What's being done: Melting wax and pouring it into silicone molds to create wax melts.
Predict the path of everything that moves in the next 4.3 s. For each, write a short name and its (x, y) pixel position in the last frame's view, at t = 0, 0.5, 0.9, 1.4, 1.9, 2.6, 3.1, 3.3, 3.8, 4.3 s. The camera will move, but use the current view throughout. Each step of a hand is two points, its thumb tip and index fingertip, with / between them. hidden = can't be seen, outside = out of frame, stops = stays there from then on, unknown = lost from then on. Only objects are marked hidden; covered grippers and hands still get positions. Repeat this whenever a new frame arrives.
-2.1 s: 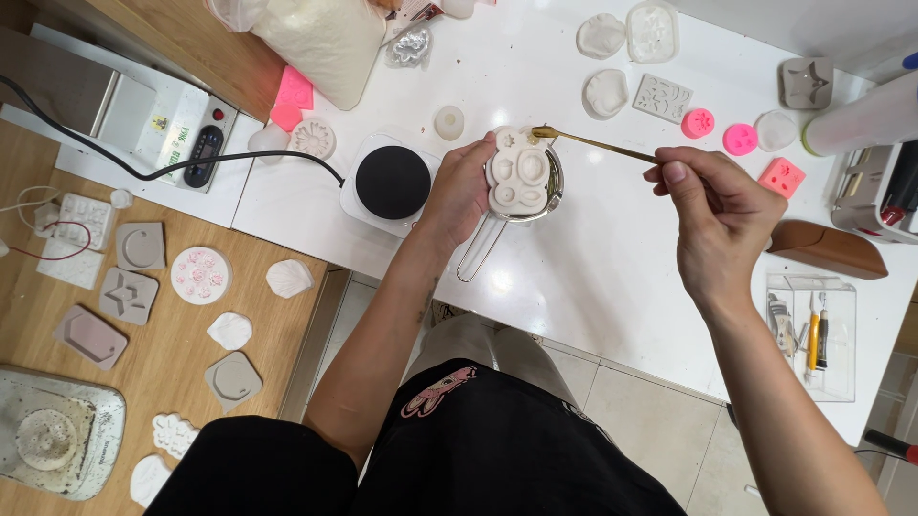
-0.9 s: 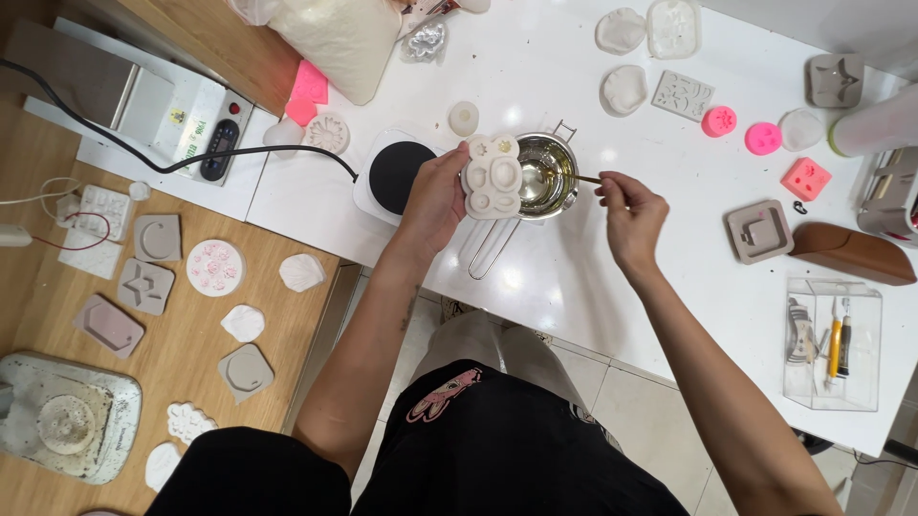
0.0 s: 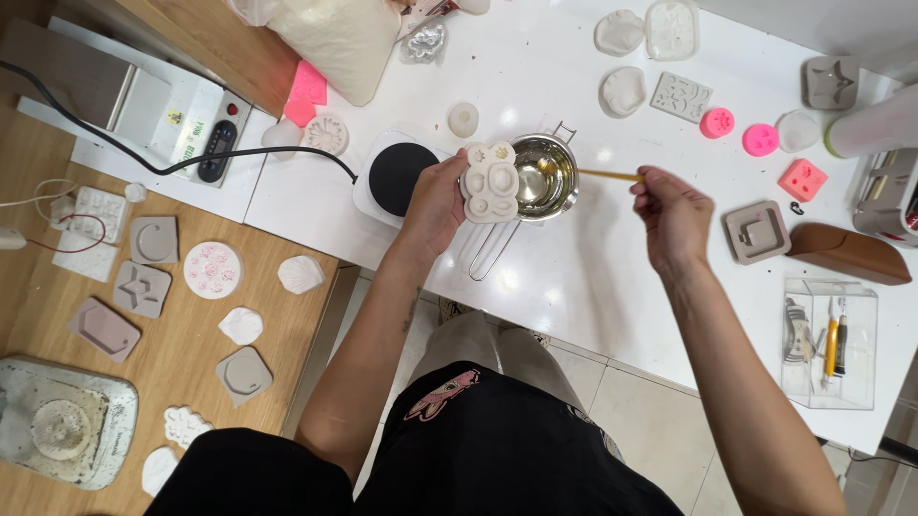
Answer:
cream multi-cavity silicone mold: (489, 182) (526, 177) (532, 174) (531, 175) (528, 172) (489, 181) (486, 181) (485, 183) (526, 179) (531, 174)
long gold spoon: (595, 173) (625, 145) (633, 148) (628, 154) (642, 147) (570, 181) (568, 194) (589, 183) (625, 150) (634, 147)
left hand: (460, 152)/(477, 156) (496, 148)/(518, 151) (502, 144)/(525, 146) (502, 142)/(525, 146) (499, 143)/(522, 144) (458, 152)/(475, 156) (456, 153)/(472, 158) (458, 155)/(473, 160) (498, 149)/(521, 155) (503, 145)/(526, 148)
right hand: (652, 174)/(644, 169) (701, 153)/(689, 142) (705, 164)/(698, 155) (682, 175)/(681, 164) (726, 159)/(713, 148) (599, 179)/(593, 173) (613, 191)/(606, 187) (639, 181)/(633, 177) (701, 153)/(687, 143) (700, 155)/(693, 146)

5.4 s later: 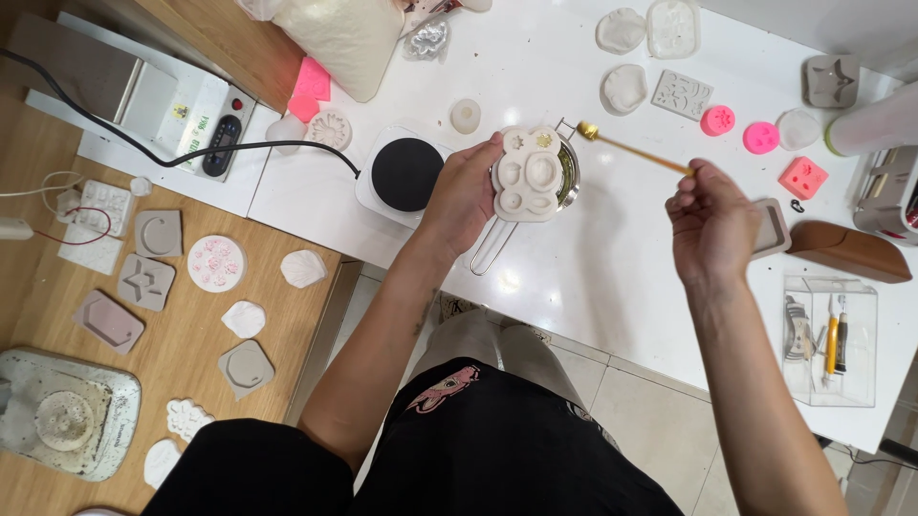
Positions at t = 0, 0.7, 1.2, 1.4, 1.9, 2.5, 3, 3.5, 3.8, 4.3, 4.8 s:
cream multi-cavity silicone mold: (526, 173) (543, 204) (570, 220) (584, 223) (597, 237) (662, 256) (707, 248) (698, 225) (690, 217) stops
long gold spoon: (640, 153) hidden hidden hidden hidden (549, 199) stops
left hand: (496, 142)/(521, 145) (502, 145)/(530, 159) (544, 163)/(568, 176) (561, 170)/(582, 180) (578, 187)/(597, 197) (654, 210)/(669, 219) (697, 210)/(701, 216) (687, 196)/(682, 198) (682, 195)/(678, 194) (688, 208)/(673, 192) (682, 209)/(676, 190)
right hand: (708, 170)/(695, 161) (598, 201)/(592, 196) (588, 214)/(583, 207) (583, 224)/(585, 221) (570, 223)/(575, 231) (728, 279)/(709, 264) (753, 266)/(753, 256) (736, 232)/(736, 227) (723, 225)/(723, 221) (715, 219)/(714, 217) (717, 219)/(713, 216)

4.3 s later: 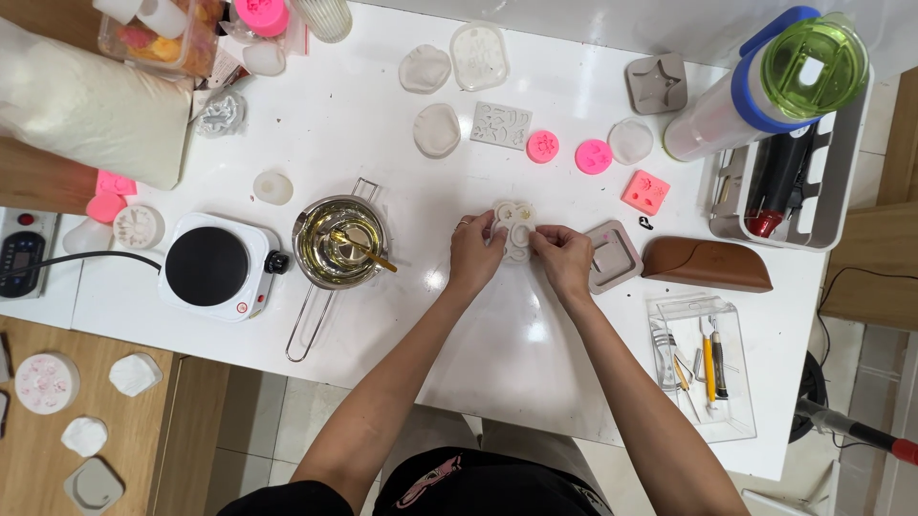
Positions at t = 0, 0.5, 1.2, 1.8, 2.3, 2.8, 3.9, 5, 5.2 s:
gray square star mold: (656, 83) (656, 83) (656, 83) (656, 83) (618, 68) (586, 69) (528, 188) (549, 235) (550, 244)
left hand: (503, 233)/(492, 216) (497, 235)/(493, 214) (499, 238)/(492, 215) (531, 188)/(526, 171) (607, 54)/(592, 50) (570, 56)/(560, 57) (487, 187)/(477, 182) (501, 250)/(489, 237) (502, 269)/(496, 260)
right hand: (533, 239)/(536, 234) (535, 238)/(535, 234) (532, 236)/(533, 233) (565, 229)/(564, 227) (621, 248)/(616, 242) (642, 148)/(640, 135) (598, 173)/(592, 174) (672, 338)/(663, 327) (621, 424)/(608, 415)

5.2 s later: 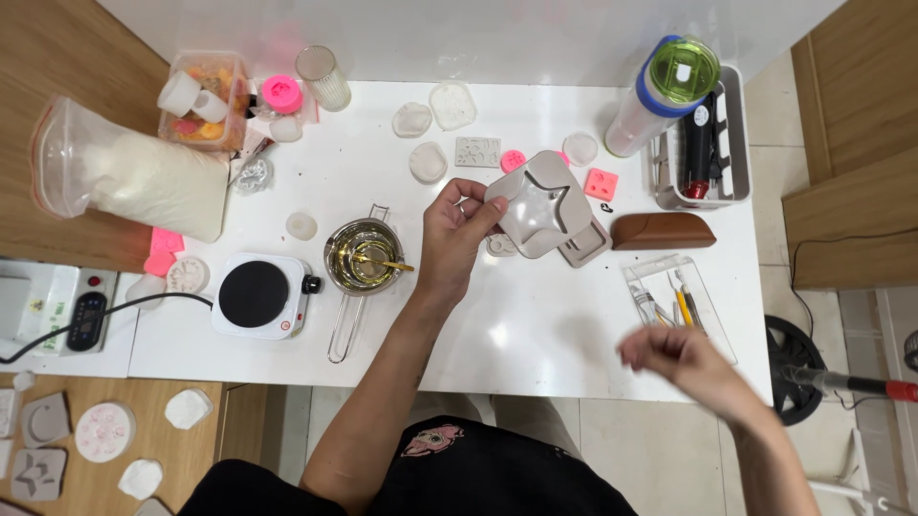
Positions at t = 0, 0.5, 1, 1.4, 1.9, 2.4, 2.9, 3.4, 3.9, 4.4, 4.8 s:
gray square star mold: (538, 204) (562, 226) (536, 229) (514, 234) (500, 123) (509, 120) (527, 142) stops
left hand: (500, 204)/(494, 201) (530, 241)/(513, 239) (505, 256)/(492, 257) (480, 243)/(469, 242) (479, 133)/(472, 132) (494, 113)/(479, 102) (529, 210)/(516, 200) (341, 414)/(347, 420) outside/(233, 508) outside outside
right hand: (633, 359)/(621, 356) (599, 282)/(605, 278) (532, 248)/(546, 233) (523, 263)/(523, 263) (630, 398)/(630, 406) (637, 393)/(645, 390) (630, 288)/(621, 283) (505, 358)/(480, 336) (422, 446)/(409, 425) (339, 498)/(321, 486) outside/(235, 510)

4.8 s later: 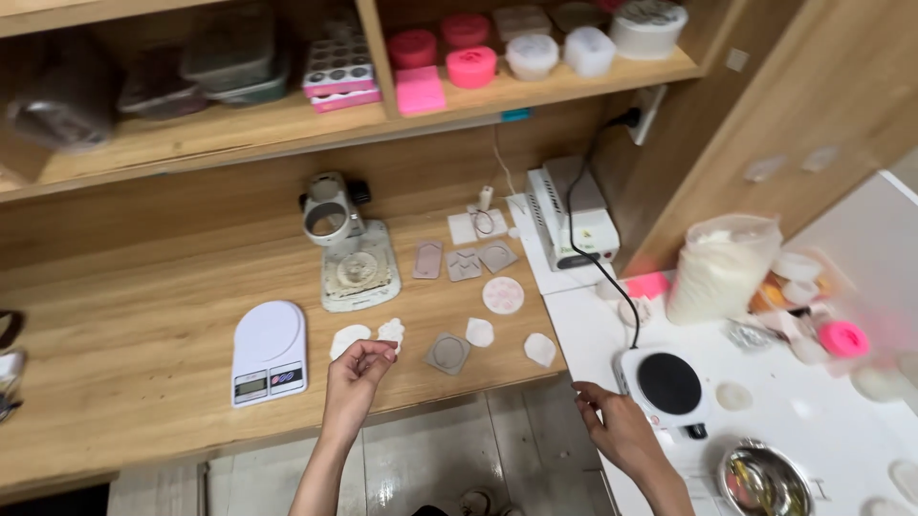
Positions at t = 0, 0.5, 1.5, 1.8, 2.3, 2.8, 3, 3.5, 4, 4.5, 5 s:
small round white cup mold: (799, 291) (799, 291) (805, 266) (837, 233) (807, 226) (765, 274) (703, 310) (510, 331) (410, 300) (403, 237) (409, 235)
oblong translucent white mold: (590, 50) (590, 50) (590, 50) (590, 50) (590, 50) (590, 50) (590, 50) (590, 50) (590, 50) (546, 38) (547, 30)
left hand: (389, 356)/(393, 354) (470, 333)/(476, 328) (614, 270)/(613, 273) (637, 272)/(636, 273) (773, 218)/(769, 203) (735, 273)/(738, 254) (685, 321)/(688, 279) (502, 336)/(511, 322) (405, 296)/(412, 285) (395, 233)/(405, 230) (402, 231)/(411, 227)
right hand: (588, 409)/(577, 392) (714, 351)/(710, 338) (798, 279)/(822, 261) (819, 251)/(848, 220) (774, 250)/(827, 200) (732, 303)/(784, 242) (710, 332)/(712, 283) (529, 330)/(519, 317) (516, 158)/(519, 134) (529, 54)/(569, 28) (525, 54)/(563, 20)

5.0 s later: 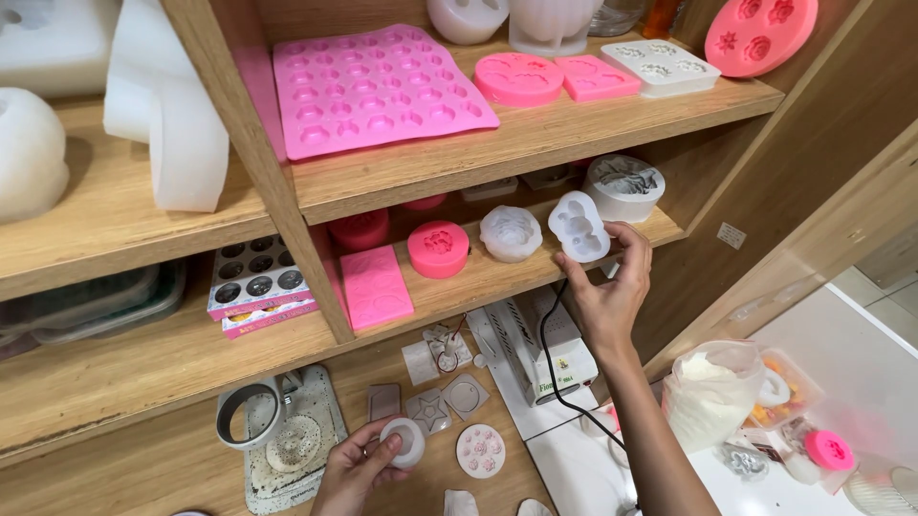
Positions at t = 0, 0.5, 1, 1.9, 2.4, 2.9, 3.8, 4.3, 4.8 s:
small round white cup mold: (402, 443) (405, 445) (396, 439) (421, 414) (403, 52) hidden hidden hidden hidden
oblong translucent white mold: (578, 226) (578, 225) (572, 205) (572, 205) (572, 205) (572, 205) (572, 205) hidden hidden
large pink multi-cavity mold tray: (376, 89) (376, 89) (376, 89) (394, 3) outside (789, 173) outside outside outside
left hand: (393, 443)/(401, 425) (398, 448)/(404, 428) (389, 443)/(394, 419) (419, 415)/(413, 352) (383, 26)/(389, 32) (590, 41)/outside outside outside outside
right hand: (557, 257)/(605, 227) (554, 247)/(603, 220) (561, 204)/(562, 194) outside outside outside outside outside outside

